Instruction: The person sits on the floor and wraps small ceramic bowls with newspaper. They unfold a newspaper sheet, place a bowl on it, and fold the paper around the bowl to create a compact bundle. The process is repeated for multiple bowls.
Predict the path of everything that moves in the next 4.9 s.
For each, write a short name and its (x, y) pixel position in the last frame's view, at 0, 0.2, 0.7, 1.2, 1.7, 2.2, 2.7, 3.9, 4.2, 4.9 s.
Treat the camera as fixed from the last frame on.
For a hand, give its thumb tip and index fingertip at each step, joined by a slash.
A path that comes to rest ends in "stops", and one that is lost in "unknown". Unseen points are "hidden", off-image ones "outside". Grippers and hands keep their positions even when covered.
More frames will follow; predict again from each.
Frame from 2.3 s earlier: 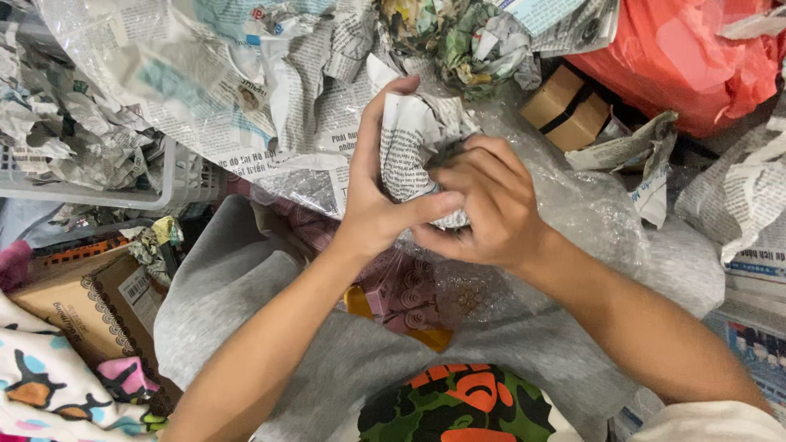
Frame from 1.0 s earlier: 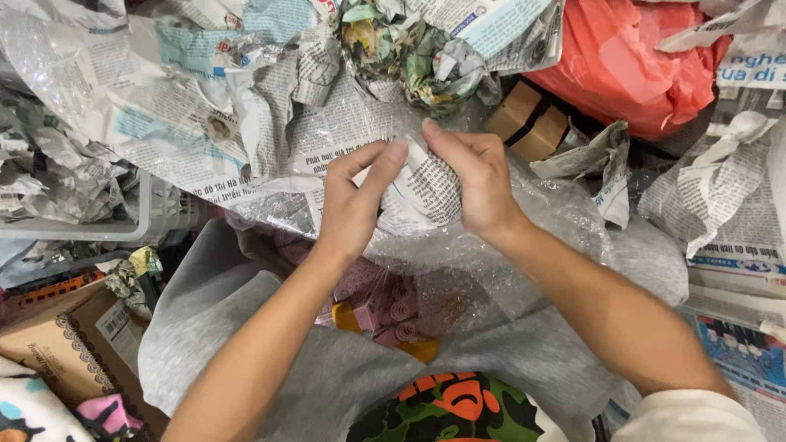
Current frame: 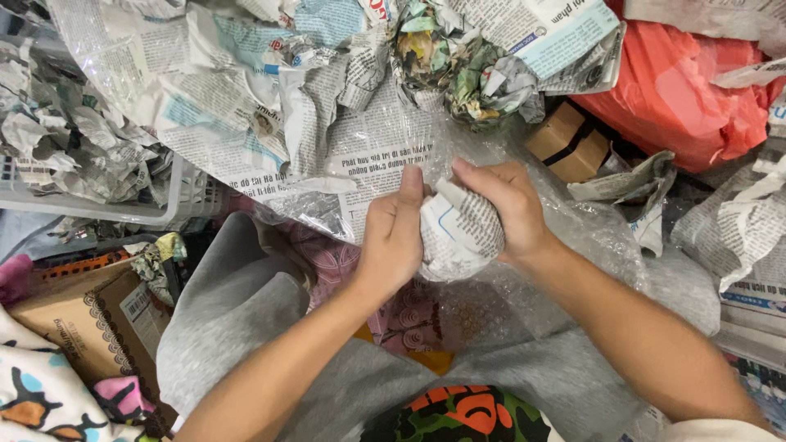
newspaper-wrapped bowl bundle: (458, 230) (452, 231) (456, 241) (459, 242) (454, 227) (428, 188) (437, 193) (432, 207) (445, 225) (461, 215)
left hand: (409, 175)/(436, 223) (413, 172)/(430, 224) (441, 176)/(440, 212) (433, 182)/(415, 236) (418, 169)/(411, 219) (380, 148)/(387, 205) (415, 164)/(406, 202) (400, 166)/(389, 207) (423, 179)/(416, 214) (411, 189)/(426, 185)
right hand: (466, 166)/(444, 195) (468, 160)/(448, 194) (455, 182)/(458, 224) (470, 172)/(450, 219) (431, 234)/(439, 186) (444, 227)/(460, 200) (454, 194)/(462, 168) (457, 217)/(453, 175) (458, 197)/(449, 195) (509, 178)/(483, 184)

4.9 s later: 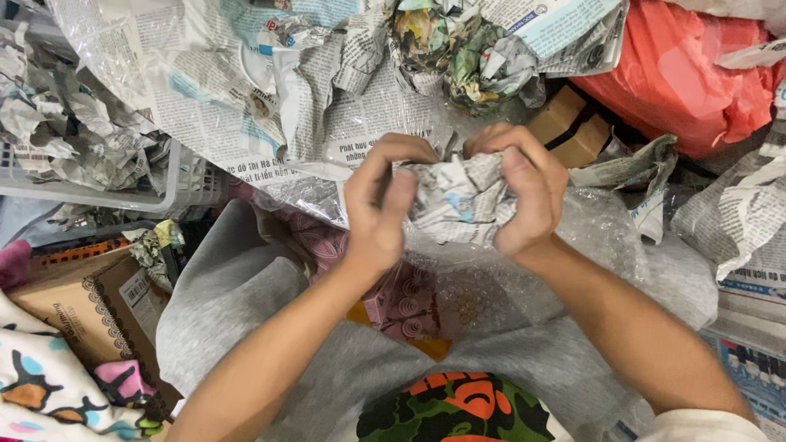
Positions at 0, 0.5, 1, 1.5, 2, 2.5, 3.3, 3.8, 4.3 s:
newspaper-wrapped bowl bundle: (459, 199) (456, 200) (436, 215) (442, 234) (439, 239) (416, 182) hidden hidden hidden
left hand: (408, 172)/(423, 168) (427, 168)/(410, 208) (370, 149)/(408, 113) (436, 226)/(465, 183) (443, 225)/(460, 180) (375, 169)/(389, 131) (346, 111)/(312, 62) (347, 149)/(319, 120) (361, 169)/(337, 143)
right hand: (509, 160)/(482, 168) (502, 144)/(456, 149) (452, 245)/(479, 234) (435, 284)/(475, 265) (434, 289)/(469, 265) (407, 254)/(413, 195) unknown

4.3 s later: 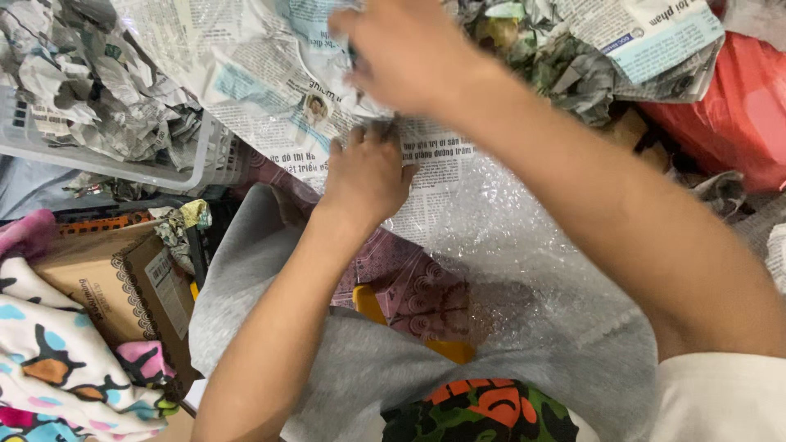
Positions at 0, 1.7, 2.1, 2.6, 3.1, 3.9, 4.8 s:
newspaper sheet with blue headline and dark photo: hidden hidden (496, 144) (532, 140) (533, 128) (529, 111) (527, 103)
left hand: (413, 168)/(390, 138) (413, 130)/(393, 113) (450, 139)/(455, 89) (473, 227)/(458, 127) (446, 157)/(449, 120) (424, 132)/(400, 77) (402, 107)/(414, 82)

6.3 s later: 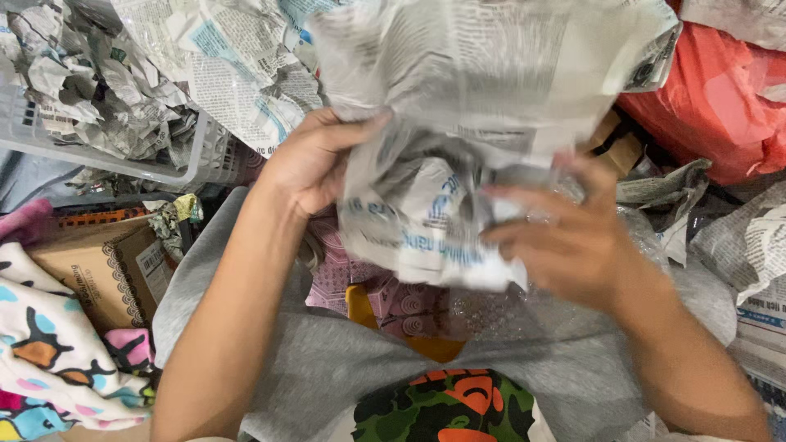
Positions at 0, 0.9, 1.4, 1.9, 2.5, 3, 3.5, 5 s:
newspaper sheet with blue headline and dark photo: (473, 129) (501, 178) (477, 202) (464, 122) (464, 118) (401, 158) stops
smaller folded newspaper piece: hidden hidden hidden (536, 185) (436, 156) (460, 160) (727, 74) hidden
left hand: (378, 124)/(390, 117) (407, 125)/(376, 68) (443, 190)/(412, 105) (322, 102)/(313, 76) (429, 169)/(365, 84) (404, 149)/(363, 101) (443, 204)/(432, 124) (435, 204)/(432, 154)
right hand: (501, 241)/(515, 251) (550, 152)/(551, 134) (518, 180)/(521, 153) (658, 102)/(697, 54) (466, 189)/(513, 108) (467, 175)/(469, 158) (630, 101)/(637, 116) unknown

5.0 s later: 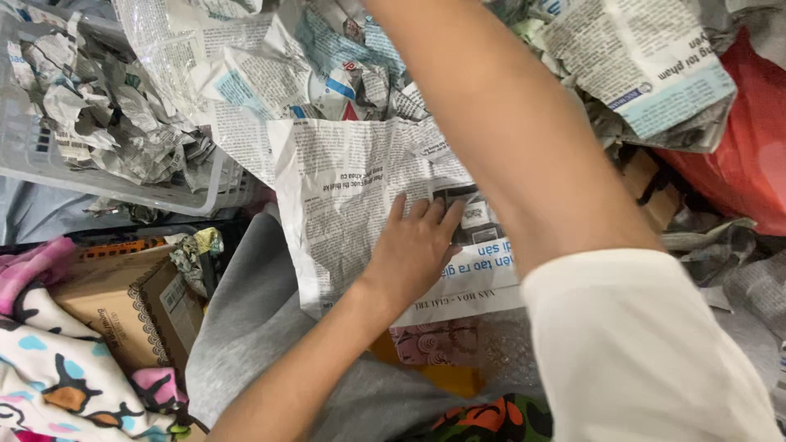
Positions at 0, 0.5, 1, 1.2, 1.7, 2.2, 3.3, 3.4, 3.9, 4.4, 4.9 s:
newspaper sheet with blue headline and dark photo: (405, 203) (405, 203) (405, 203) (405, 203) (463, 209) (489, 212) (492, 191) (496, 191) (490, 194) (501, 191) (498, 186)
small clear glass bowl: hidden hidden (443, 132) (491, 222) (477, 225) (461, 221) hidden hidden hidden hidden hidden
left hand: (457, 250)/(455, 200) (445, 253)/(459, 189) (441, 255)/(449, 198) (418, 255)/(419, 223) (364, 243)/(349, 242) (439, 249)/(439, 241) (429, 252)/(447, 230) (430, 264)/(466, 220) (470, 261)/(437, 229) (447, 244)/(449, 200) (440, 237)/(409, 171)

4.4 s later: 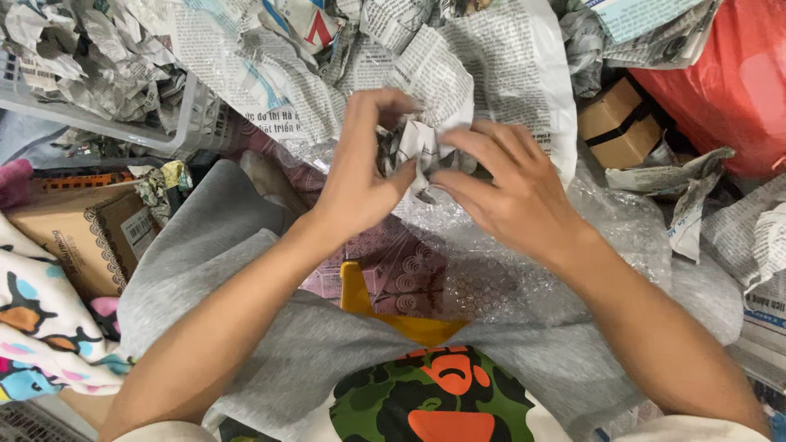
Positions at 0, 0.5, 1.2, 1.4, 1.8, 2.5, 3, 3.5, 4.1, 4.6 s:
newspaper sheet with blue headline and dark photo: (467, 110) (471, 116) (475, 123) (466, 125) (438, 117) (449, 134) (429, 160) (420, 178) (422, 174) (415, 185)
left hand: (408, 163)/(405, 109) (410, 169)/(383, 103) (406, 162)/(411, 147) (427, 145)/(402, 140) (403, 166)/(395, 88) (411, 163)/(399, 137) (425, 157)/(412, 128) (391, 189)/(409, 153) (401, 166)/(419, 123) (400, 167)/(410, 132)
right hand: (448, 193)/(446, 178) (426, 190)/(427, 170) (438, 184)/(437, 159) (446, 186)/(444, 160) (444, 177)/(506, 81) (450, 164)/(484, 105) (435, 179)/(440, 148) (437, 204)/(432, 188) (434, 183)/(443, 137) (421, 233)/(423, 180)

